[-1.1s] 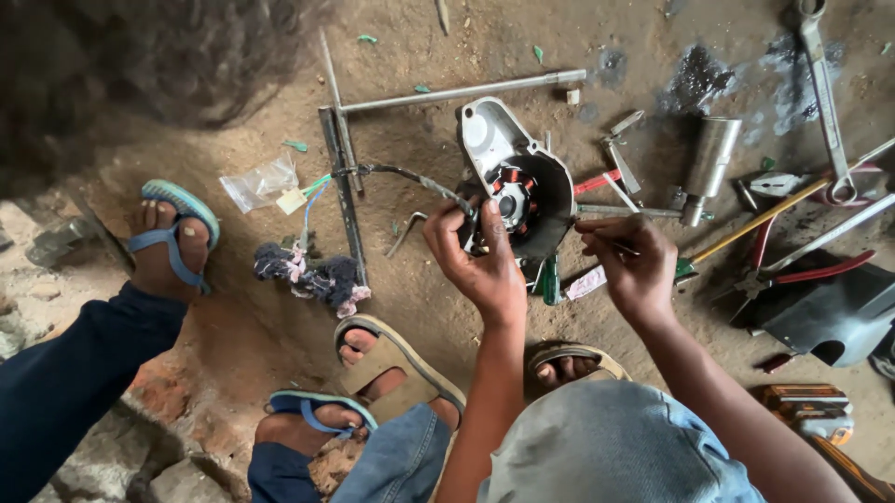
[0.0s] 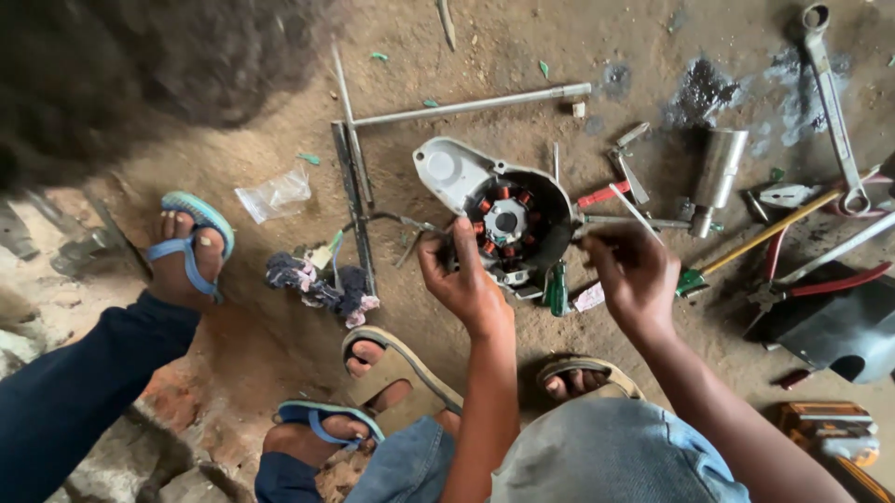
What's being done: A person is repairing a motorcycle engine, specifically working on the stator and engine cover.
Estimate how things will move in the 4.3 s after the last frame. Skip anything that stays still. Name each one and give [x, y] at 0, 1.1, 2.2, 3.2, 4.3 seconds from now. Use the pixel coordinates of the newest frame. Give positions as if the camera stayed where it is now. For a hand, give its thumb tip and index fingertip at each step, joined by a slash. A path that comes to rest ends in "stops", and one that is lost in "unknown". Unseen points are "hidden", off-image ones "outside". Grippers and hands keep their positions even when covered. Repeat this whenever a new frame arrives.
silver engine cover with copper stator: [501, 214] [504, 220] [511, 226] [528, 204] [549, 208]
small thin dark strip tool: [610, 238] [598, 262] [625, 256] [615, 271] [646, 250]
left hand: [461, 224]/[456, 240] [456, 229]/[458, 243] [486, 264]/[489, 258] [516, 250]/[520, 246] [497, 274]/[494, 259]
right hand: [585, 246]/[588, 238] [573, 280]/[579, 274] [597, 265]/[607, 258] [610, 268]/[621, 263] [625, 254]/[637, 244]

